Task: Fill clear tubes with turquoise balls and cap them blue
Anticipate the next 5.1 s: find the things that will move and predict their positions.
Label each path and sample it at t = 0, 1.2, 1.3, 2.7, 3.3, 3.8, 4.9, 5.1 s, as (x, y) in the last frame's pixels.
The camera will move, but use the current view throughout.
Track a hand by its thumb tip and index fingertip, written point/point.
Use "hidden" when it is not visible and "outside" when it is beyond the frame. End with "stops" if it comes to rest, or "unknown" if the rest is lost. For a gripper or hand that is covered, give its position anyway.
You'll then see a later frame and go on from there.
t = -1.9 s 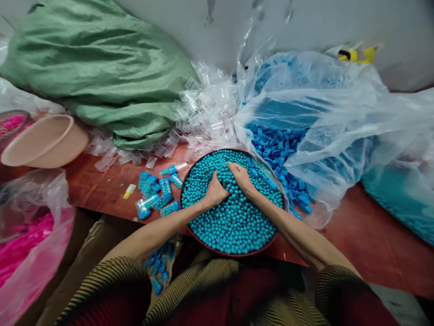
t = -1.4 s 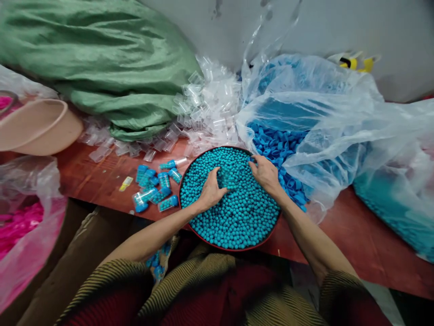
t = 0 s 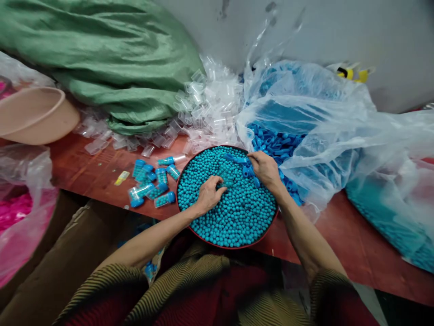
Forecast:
clear tube of turquoise balls: (220, 185) (220, 187) (220, 187) (223, 192) (222, 197) (218, 193) (217, 196) (190, 188)
blue cap: (248, 159) (226, 185) (225, 185) (228, 191) (226, 195) (222, 191) (218, 193) (195, 185)
left hand: (224, 187)/(223, 184) (224, 191)/(224, 182) (224, 192)/(224, 179) (228, 198)/(228, 181) (229, 203)/(230, 185) (224, 196)/(224, 188) (223, 197)/(222, 193) (195, 188)/(195, 181)
right hand: (248, 159)/(243, 156) (232, 187)/(225, 184) (233, 187)/(226, 185) (234, 193)/(227, 191) (233, 198)/(227, 199) (232, 191)/(228, 178) (205, 213)/(217, 187) (218, 196)/(217, 182)

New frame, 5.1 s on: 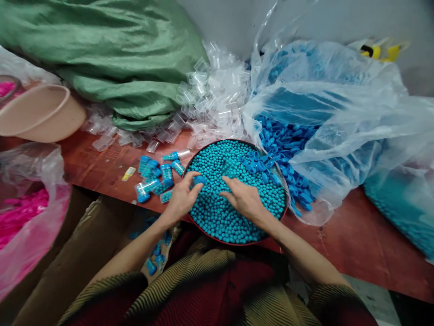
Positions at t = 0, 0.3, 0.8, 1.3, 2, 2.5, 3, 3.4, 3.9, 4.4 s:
clear tube of turquoise balls: (195, 183) (182, 186) (160, 192) stops
blue cap: (199, 180) (187, 182) (168, 185) stops
clear tube of turquoise balls: hidden hidden hidden (224, 175) (222, 183) (220, 187) (227, 186) (227, 185) (227, 186) (225, 190)
blue cap: hidden hidden hidden hidden hidden (250, 189) (237, 183) (234, 182) (232, 184) (230, 188)
left hand: (200, 183)/(200, 176) (177, 173)/(176, 167) (233, 178)/(232, 174) (229, 180)/(228, 178) (231, 184)/(229, 180) (229, 184)/(227, 185) (234, 189)/(232, 182) (235, 190)/(235, 181) (233, 191)/(233, 179) (234, 195)/(234, 183)
right hand: (224, 191)/(223, 177) (255, 172)/(244, 167) (255, 174)/(253, 176) (256, 171)/(248, 168) (250, 173)/(244, 174) (257, 186)/(239, 183) (241, 188)/(237, 182) (239, 188)/(233, 177) (241, 188)/(236, 185) (237, 192)/(232, 192)

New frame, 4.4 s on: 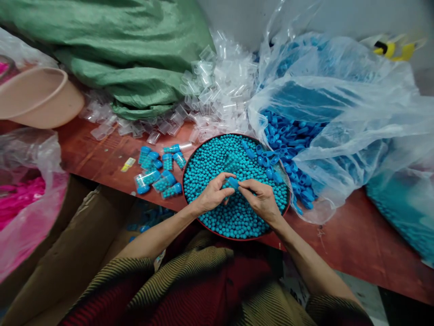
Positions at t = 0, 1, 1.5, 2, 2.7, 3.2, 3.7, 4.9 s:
clear tube of turquoise balls: (227, 185) (232, 187) (220, 186) (192, 171) (167, 185) stops
blue cap: (233, 183) (234, 183) (221, 182) (196, 166) (175, 181) stops
clear tube of turquoise balls: hidden hidden hidden hidden (230, 165) (232, 171) (232, 174) (231, 180)
blue cap: hidden hidden hidden hidden (252, 169) (239, 169) (238, 172) (234, 177)
left hand: (237, 190)/(236, 178) (238, 190)/(239, 179) (226, 187)/(228, 181) (199, 168)/(199, 161) (231, 170)/(231, 168) (237, 177)/(237, 169) (240, 178)/(243, 164) (238, 181)/(237, 175)
right hand: (239, 187)/(234, 187) (224, 201)/(234, 172) (219, 201)/(221, 178) (252, 154)/(246, 153) (251, 172)/(250, 168) (243, 173)/(236, 168) (245, 176)/(237, 172) (222, 195)/(232, 170)

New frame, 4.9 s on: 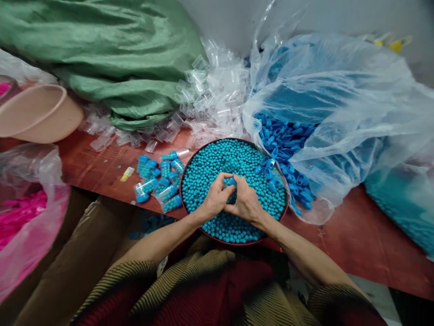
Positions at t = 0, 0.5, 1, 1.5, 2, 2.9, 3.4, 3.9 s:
clear tube of turquoise balls: (229, 186) (175, 181) (158, 188) stops
blue cap: (231, 182) (181, 178) (162, 179) stops
clear tube of turquoise balls: hidden hidden (227, 165) (231, 169) (227, 170) (226, 178) (225, 180) (230, 182)
blue cap: hidden hidden (250, 162) (245, 167) (235, 169) (231, 176) stops
left hand: (235, 186)/(234, 180) (183, 180)/(184, 172) (228, 170)/(228, 161) (235, 174)/(233, 169) (231, 172)/(231, 170) (235, 182)/(235, 173) (235, 183)/(234, 174) (238, 184)/(238, 173)
right hand: (221, 201)/(230, 175) (244, 174)/(246, 169) (250, 166)/(251, 161) (250, 171)/(246, 173) (243, 172)/(236, 166) (237, 181)/(233, 184) (242, 178)/(238, 164) (223, 198)/(232, 168)

